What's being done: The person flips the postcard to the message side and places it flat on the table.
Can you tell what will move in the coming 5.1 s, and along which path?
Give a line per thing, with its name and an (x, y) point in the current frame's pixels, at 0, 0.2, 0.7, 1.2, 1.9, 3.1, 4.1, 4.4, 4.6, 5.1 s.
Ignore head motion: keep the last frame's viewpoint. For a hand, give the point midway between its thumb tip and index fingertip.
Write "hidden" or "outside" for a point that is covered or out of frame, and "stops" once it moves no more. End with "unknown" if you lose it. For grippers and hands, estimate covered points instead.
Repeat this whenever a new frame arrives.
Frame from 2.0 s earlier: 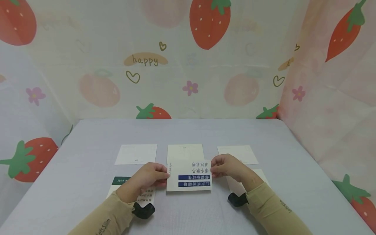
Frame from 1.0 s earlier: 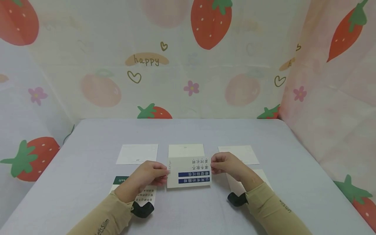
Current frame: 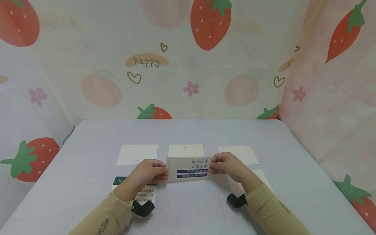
postcard with blue stripes and blank back: (189, 169) (188, 168) (187, 169) (188, 170) (188, 170) (187, 174) (189, 183) stops
left hand: (168, 167) (166, 165) (167, 165) (167, 166) (167, 166) (166, 168) (168, 176) stops
right hand: (206, 162) (206, 163) (207, 163) (205, 165) (206, 165) (205, 164) (206, 172) stops

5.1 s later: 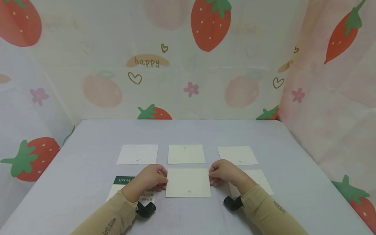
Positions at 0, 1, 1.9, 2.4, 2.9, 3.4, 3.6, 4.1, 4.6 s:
left hand: (168, 175) (164, 170) (147, 164) (133, 164) (119, 166) (115, 168) (114, 168) (114, 167) (116, 170)
right hand: (206, 172) (207, 170) (188, 165) (171, 167) (162, 170) (158, 171) (158, 170) (157, 167) (156, 165)

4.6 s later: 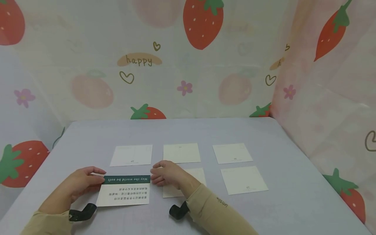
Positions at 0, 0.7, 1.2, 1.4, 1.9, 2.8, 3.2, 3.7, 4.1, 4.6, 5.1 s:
postcard with green band and blank back: (125, 189) (125, 189) (128, 187) (129, 185) (134, 175) (135, 174) (135, 172) (136, 172) (134, 171) stops
left hand: (109, 173) (110, 175) (112, 173) (113, 172) (116, 171) (117, 172) (117, 171) stops
right hand: (151, 166) (150, 176) (152, 174) (154, 172) (157, 165) (157, 163) (158, 161) (159, 162) (158, 163) (157, 164) (155, 167)

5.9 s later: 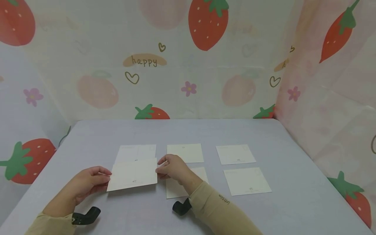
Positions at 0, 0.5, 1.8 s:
postcard with green band and blank back: (133, 174) (131, 177) (130, 183)
left hand: (115, 172) (112, 173) (111, 179)
right hand: (157, 165) (155, 169) (154, 173)

